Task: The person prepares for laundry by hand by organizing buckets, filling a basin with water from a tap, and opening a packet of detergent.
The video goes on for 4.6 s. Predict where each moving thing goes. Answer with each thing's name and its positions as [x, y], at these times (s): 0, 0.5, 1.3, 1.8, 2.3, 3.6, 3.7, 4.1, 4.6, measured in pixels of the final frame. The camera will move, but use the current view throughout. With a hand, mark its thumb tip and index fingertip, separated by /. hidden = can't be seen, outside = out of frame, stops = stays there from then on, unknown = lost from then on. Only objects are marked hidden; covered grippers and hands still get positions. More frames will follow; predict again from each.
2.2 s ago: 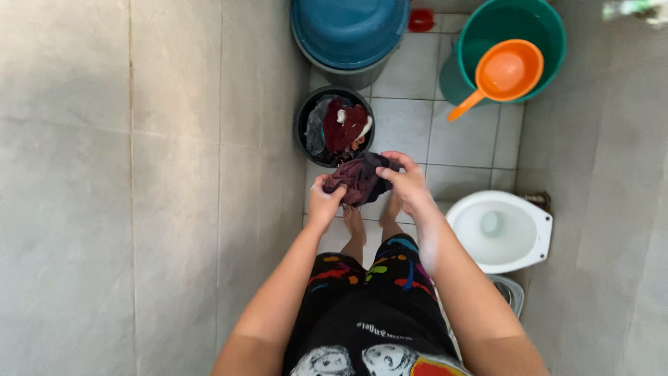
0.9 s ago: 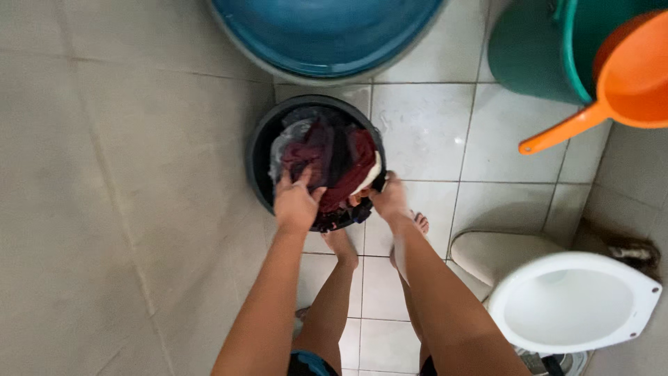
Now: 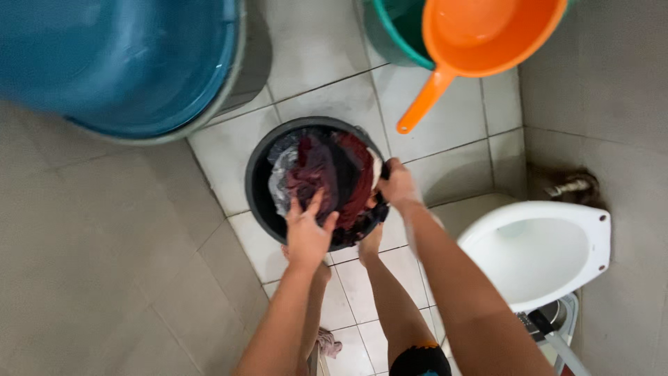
maroon and dark grey garment: [323, 172] [435, 124] [485, 99] [450, 99] stops
black bucket of laundry: [316, 184] [416, 140] [459, 122] [434, 118] [434, 118] [434, 118] [434, 118] [433, 102] [441, 96]
green bucket: [407, 26] [407, 26] [407, 26] [407, 26] outside outside stops
left hand: [336, 215]/[318, 188] [445, 180]/[433, 139] [476, 149]/[468, 116] [379, 22]/[361, 15] outside outside [317, 125]/[307, 118] [357, 128]/[348, 115] [376, 138]/[355, 102]
right hand: [380, 179]/[387, 166] [482, 131]/[487, 118] [531, 115]/[533, 105] [524, 59]/[531, 46] [512, 32]/[525, 35] [508, 31]/[500, 40] [516, 77]/[514, 59] [487, 121]/[503, 113] [529, 112]/[554, 101]

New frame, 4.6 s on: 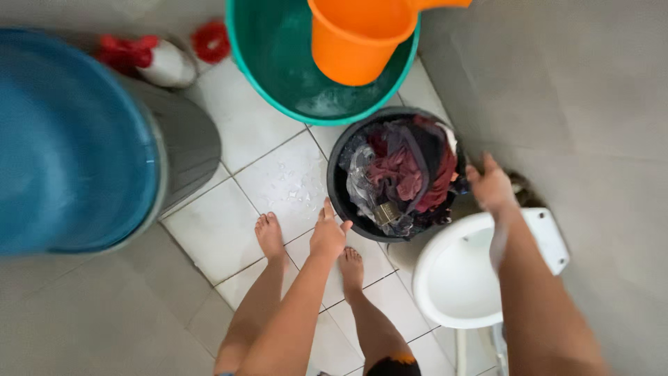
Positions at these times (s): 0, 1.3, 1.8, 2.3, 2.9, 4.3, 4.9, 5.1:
orange water dipper: [360, 31] [360, 31] [360, 31] [360, 31] [360, 31] [343, 50] [320, 43] [324, 56]
blue plastic basin: [63, 144] [63, 144] [63, 144] [121, 176] [149, 197] [217, 224] [239, 209] [240, 200]
left hand: [347, 223]/[324, 199] outside outside [149, 282]/[142, 275] [182, 277]/[185, 280] [210, 272]/[218, 245] [237, 245]/[243, 236] [241, 238]/[244, 224]
right hand: [469, 171]/[489, 155] outside [157, 258]/[160, 251] [175, 164]/[187, 155] [208, 182]/[204, 179] [347, 34]/outside [329, 69]/[347, 60] [332, 85]/[343, 60]

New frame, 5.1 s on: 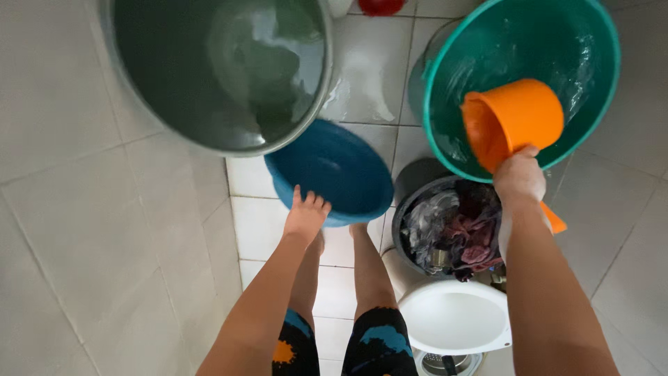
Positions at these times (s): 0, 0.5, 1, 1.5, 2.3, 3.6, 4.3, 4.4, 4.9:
orange water dipper: [511, 123] [440, 162] [398, 179] [348, 183] [367, 122] [373, 157] [532, 102] [548, 95] [579, 119]
blue plastic basin: [330, 173] [325, 163] [312, 152] [254, 168] [291, 191] [314, 207] [296, 183] [296, 178] [299, 210]
left hand: [317, 215]/[325, 203] [336, 184]/[339, 174] [321, 180]/[315, 168] [307, 180]/[311, 183] [294, 204]/[289, 213] [280, 216]/[267, 205] [275, 214]/[269, 206] [275, 216]/[270, 209] [268, 252]/[264, 248]
right hand: [508, 163]/[535, 153] [446, 216]/[458, 212] [404, 223]/[399, 217] [351, 200]/[349, 185] [356, 173]/[359, 161] [372, 226]/[391, 221] [506, 168]/[503, 163] [522, 153]/[515, 149] [338, 237]/[333, 230]

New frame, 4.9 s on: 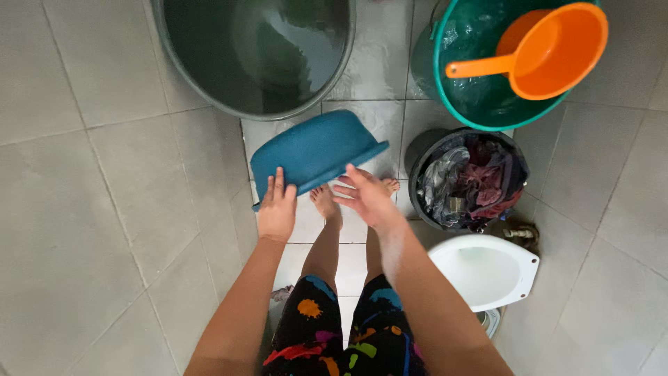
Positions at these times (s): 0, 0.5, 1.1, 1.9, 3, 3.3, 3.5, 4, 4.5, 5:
blue plastic basin: [316, 155] [316, 201] [308, 227] [316, 294] [476, 327] [488, 331] [490, 325] [496, 325] [479, 325] [479, 325]
left hand: [292, 196]/[289, 192] [298, 286]/[288, 275] [301, 325]/[295, 319] [274, 375]/[251, 372] [453, 355]/[448, 337] [469, 346]/[464, 328] [468, 335]/[465, 318] [477, 336]/[472, 316] [498, 364]/[491, 329] outside
right hand: [351, 169]/[347, 171] [351, 251]/[349, 232] [358, 290]/[349, 268] [349, 353]/[348, 332] outside outside outside outside outside outside

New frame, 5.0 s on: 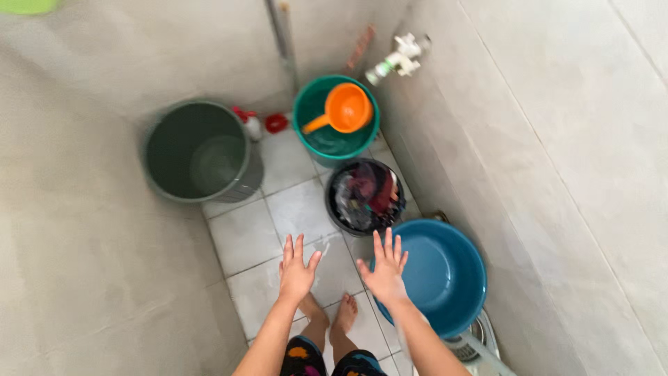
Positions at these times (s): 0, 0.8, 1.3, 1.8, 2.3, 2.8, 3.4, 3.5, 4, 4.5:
orange water dipper: [347, 109] [347, 109] [347, 109] [347, 109] [347, 109] [334, 108] [295, 117] [286, 121] [265, 130] [250, 135]
white tap handle: [407, 45] [407, 45] [398, 47] [385, 45] [358, 34] stops
left hand: [320, 254]/[299, 234] [251, 200]/[238, 187] [275, 133]/[266, 123] [278, 130]/[271, 123] [270, 143]/[263, 138] [272, 167]/[269, 164] [280, 156]/[282, 157] [279, 156]/[284, 158] [260, 159]/[275, 161] [251, 167]/[238, 158]
right hand: [359, 263]/[377, 232] [328, 155]/[330, 147] [387, 53]/[400, 45] [391, 47]/[384, 44] [315, 123]/[312, 121] [333, 121]/[334, 123] [309, 135]/[317, 136] [300, 140]/[308, 140] [284, 150]/[287, 153] [281, 159]/[279, 159]

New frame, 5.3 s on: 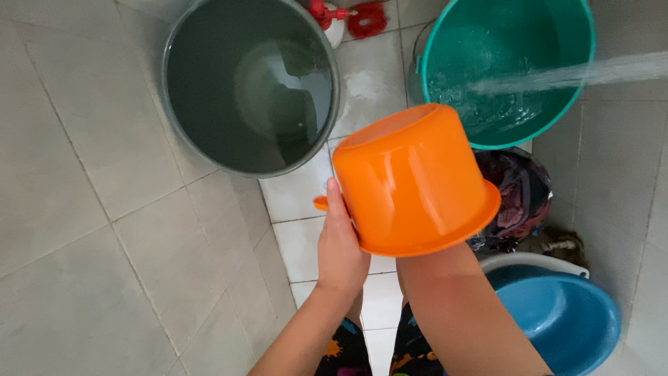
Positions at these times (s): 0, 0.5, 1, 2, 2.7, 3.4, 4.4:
orange water dipper: [412, 181] [369, 130] [500, 90] outside stops
left hand: [363, 220]/[331, 180] [344, 179]/[292, 149] [422, 209]/[395, 157] outside unknown
right hand: [396, 160]/[395, 144] [375, 167]/[373, 142] [497, 157]/[497, 156] outside unknown

